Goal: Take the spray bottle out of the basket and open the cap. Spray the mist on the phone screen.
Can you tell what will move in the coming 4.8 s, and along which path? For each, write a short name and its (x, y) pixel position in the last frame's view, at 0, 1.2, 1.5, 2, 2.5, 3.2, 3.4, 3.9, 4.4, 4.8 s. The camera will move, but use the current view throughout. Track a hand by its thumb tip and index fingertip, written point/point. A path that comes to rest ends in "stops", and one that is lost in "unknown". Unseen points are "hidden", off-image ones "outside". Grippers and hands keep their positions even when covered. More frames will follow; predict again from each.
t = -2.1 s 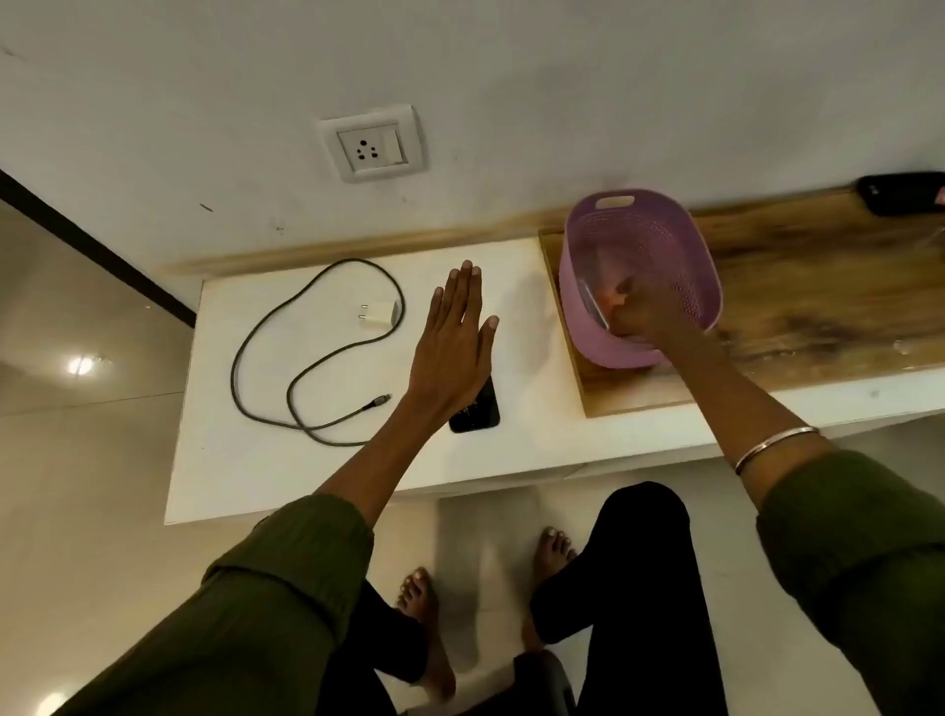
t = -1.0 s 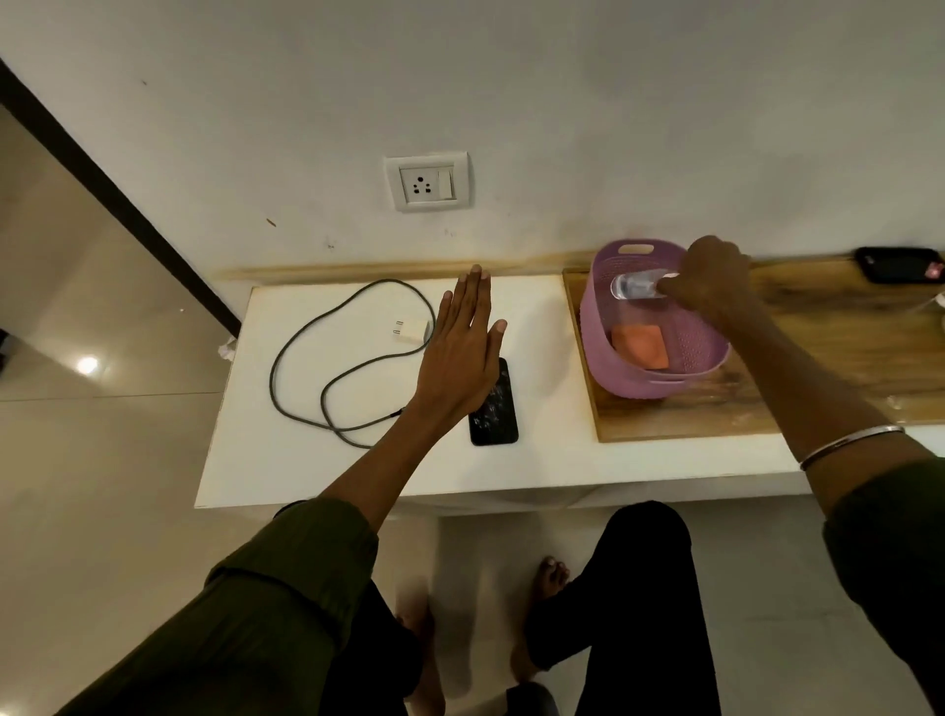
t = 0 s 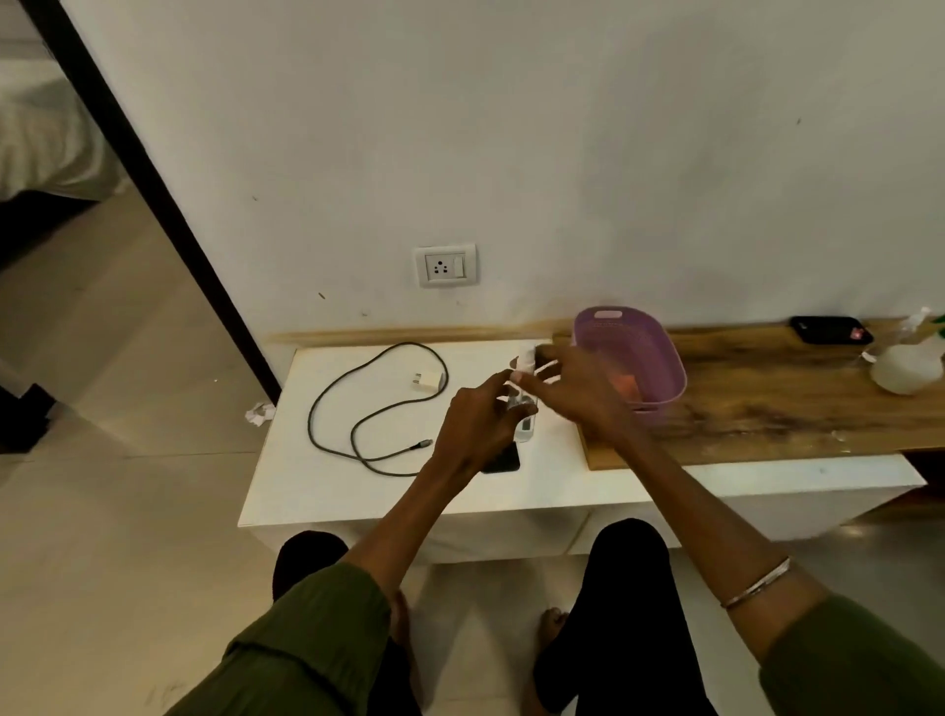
small clear spray bottle: (524, 402) (506, 407) (503, 421) (499, 415) (507, 412) (518, 415) (532, 411) (544, 414) (557, 414) (569, 427)
small clear bottle cap: (526, 359) (511, 350) (503, 358) (502, 355) (463, 330) (439, 420) hidden hidden hidden hidden
left hand: (530, 401)/(517, 367) (513, 339)/(517, 330) (506, 346)/(521, 344) (506, 344)/(521, 334) (475, 331)/(469, 323) (449, 428)/(441, 420) (449, 430)/(434, 407) (505, 477)/(487, 398) (491, 480)/(474, 399) (491, 479)/(473, 399)
right hand: (511, 381)/(516, 367) (493, 379)/(500, 359) (488, 389)/(493, 372) (487, 388)/(496, 365) (489, 404)/(511, 382) (509, 399)/(536, 369) (513, 397)/(538, 365) (522, 409)/(541, 378) (539, 412)/(554, 385) (548, 426)/(565, 397)

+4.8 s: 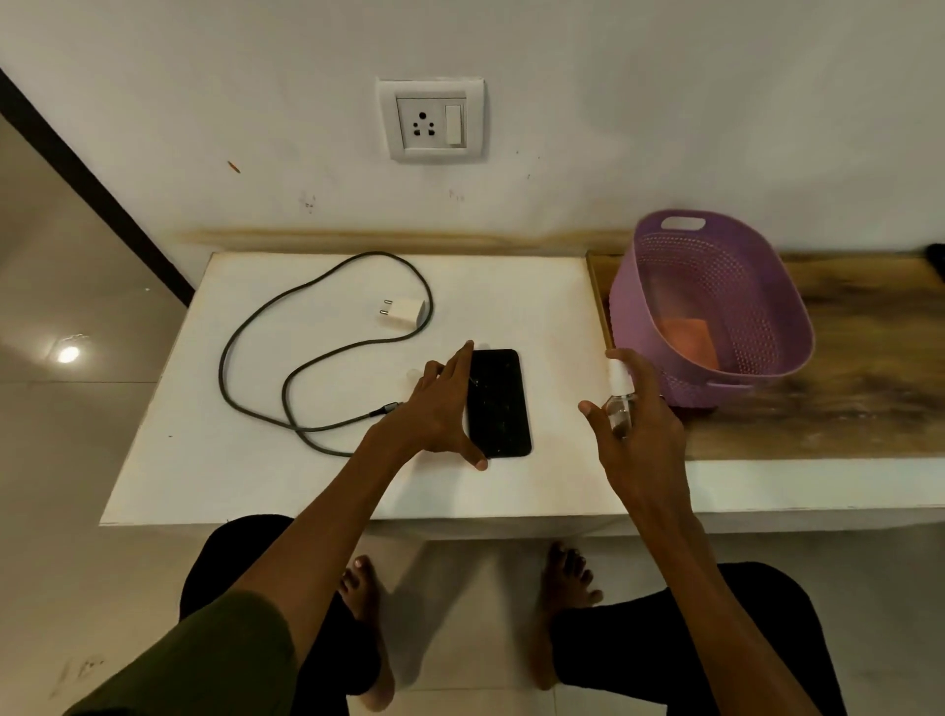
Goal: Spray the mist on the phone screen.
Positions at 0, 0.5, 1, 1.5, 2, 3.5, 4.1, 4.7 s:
small clear spray bottle: (620, 409) (621, 396) (525, 391) (480, 390) (478, 417) (479, 403) (720, 187) (676, 263)
small clear bottle cap: hidden hidden (442, 325) (450, 327) (460, 344) (475, 335) (784, 119) (710, 223)
left hand: (486, 467)/(467, 344) (422, 396)/(424, 369) (449, 326)/(448, 313) (456, 331)/(454, 314) (459, 337)/(477, 326) (474, 326)/(495, 322) (493, 434)/(474, 347) (486, 462)/(478, 338)
right hand: (582, 401)/(615, 357) (591, 379)/(631, 332) (494, 389)/(523, 344) (456, 391)/(478, 352) (466, 376)/(457, 365) (465, 373)/(459, 360) (724, 163)/(732, 156) (671, 262)/(687, 247)

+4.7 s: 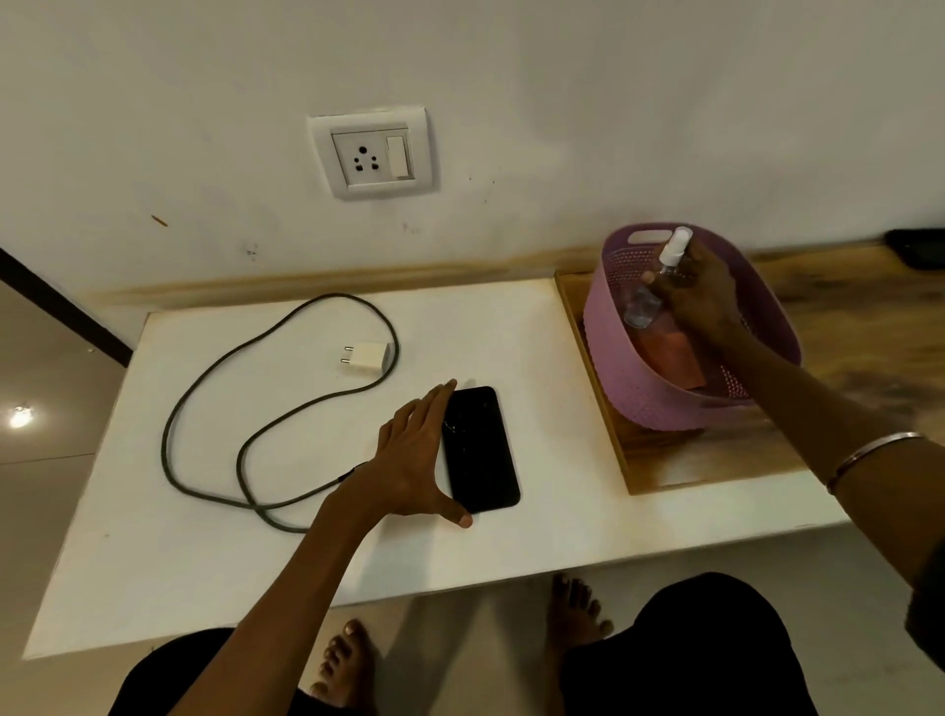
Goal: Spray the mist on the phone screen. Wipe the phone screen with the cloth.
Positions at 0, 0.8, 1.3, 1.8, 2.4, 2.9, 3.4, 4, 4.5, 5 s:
orange cloth: (672, 359) (665, 356) (680, 354) (668, 268) (458, 399) (448, 407) (456, 459) (492, 509) (484, 442) (462, 409)
left hand: (473, 520)/(450, 381) (476, 518)/(448, 383) (474, 523)/(449, 379) (476, 521)/(440, 371) (477, 516)/(429, 366) (476, 514)/(423, 367) (473, 517)/(432, 372) stops
right hand: (644, 279)/(659, 262) (662, 364)/(665, 341) (706, 354)/(700, 335) (656, 282)/(671, 252) (456, 415)/(469, 401) (436, 434)/(448, 409) (473, 500)/(441, 453) (498, 552)/(503, 487) (512, 464)/(478, 417) (487, 449)/(455, 392)

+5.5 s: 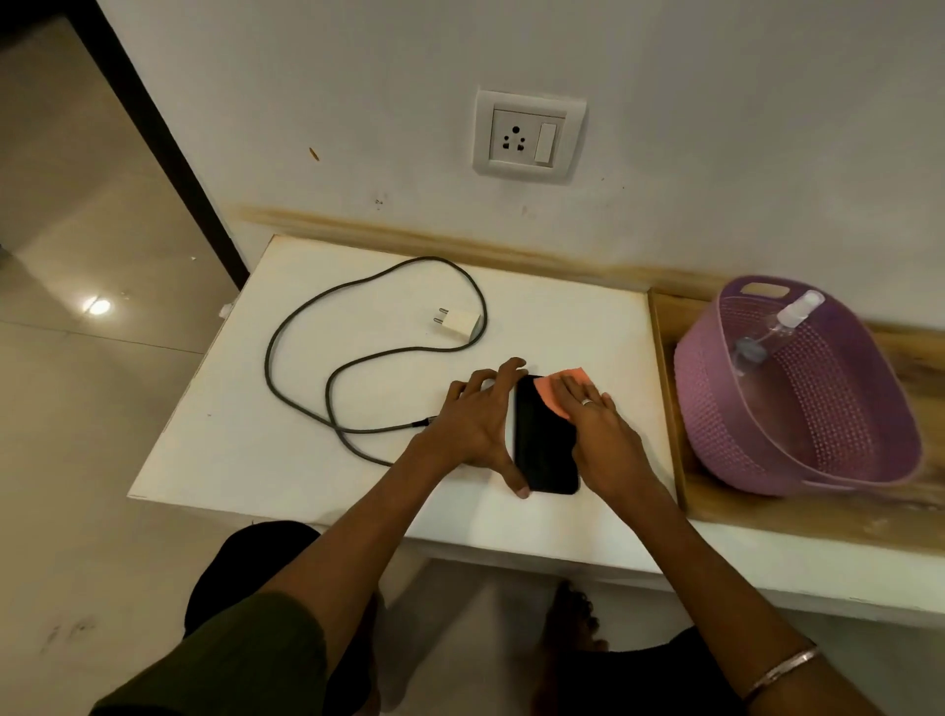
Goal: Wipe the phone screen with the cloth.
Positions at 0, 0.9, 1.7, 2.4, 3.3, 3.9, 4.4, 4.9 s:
orange cloth: (563, 391) (535, 422) (571, 423) (549, 445) (579, 462) (550, 488) (568, 487) (567, 398)
right hand: (552, 434)/(565, 381) (527, 470)/(519, 406) (561, 468)/(572, 400) (551, 491)/(543, 431) (588, 501)/(583, 433) (560, 535)/(538, 468) (581, 533)/(570, 461) (563, 438)/(569, 376)

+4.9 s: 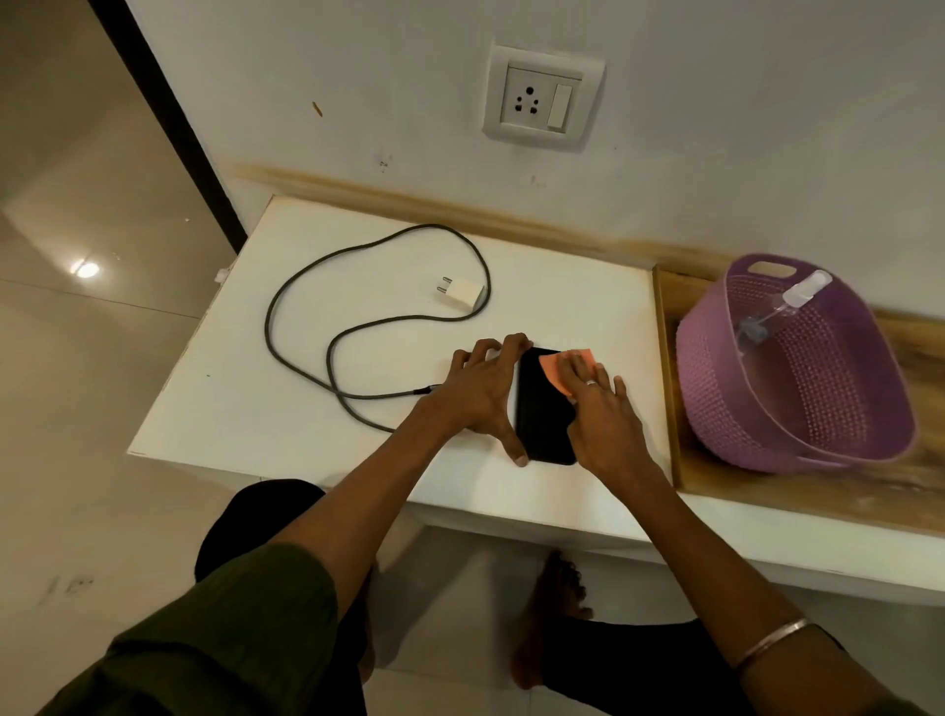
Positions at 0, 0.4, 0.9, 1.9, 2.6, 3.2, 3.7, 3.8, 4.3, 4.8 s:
orange cloth: (569, 371) (549, 362) (533, 397) (568, 465) (577, 387) (566, 360) (558, 362) (538, 378) (549, 376) (549, 412)
right hand: (563, 411)/(572, 349) (529, 392)/(539, 353) (542, 444)/(520, 388) (588, 516)/(569, 445) (564, 414)/(581, 374) (546, 393)/(565, 345) (530, 395)/(548, 358) (509, 419)/(525, 370) (527, 412)/(545, 364) (559, 458)/(545, 398)

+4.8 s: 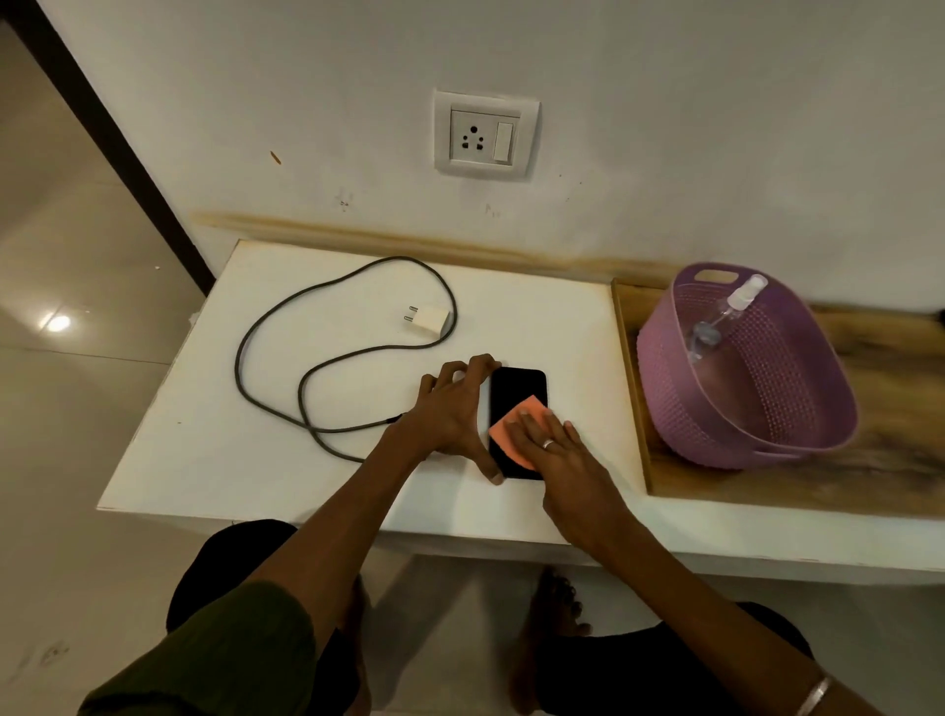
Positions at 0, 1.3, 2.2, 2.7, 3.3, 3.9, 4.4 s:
orange cloth: (521, 430) (544, 472) (516, 378) (513, 453) (526, 441) (532, 373) (766, 309)
right hand: (535, 474)/(515, 416) (555, 515)/(542, 451) (503, 414)/(504, 361) (515, 491)/(504, 446) (530, 481)/(528, 418) (543, 404)/(533, 356) (790, 332)/(771, 296)

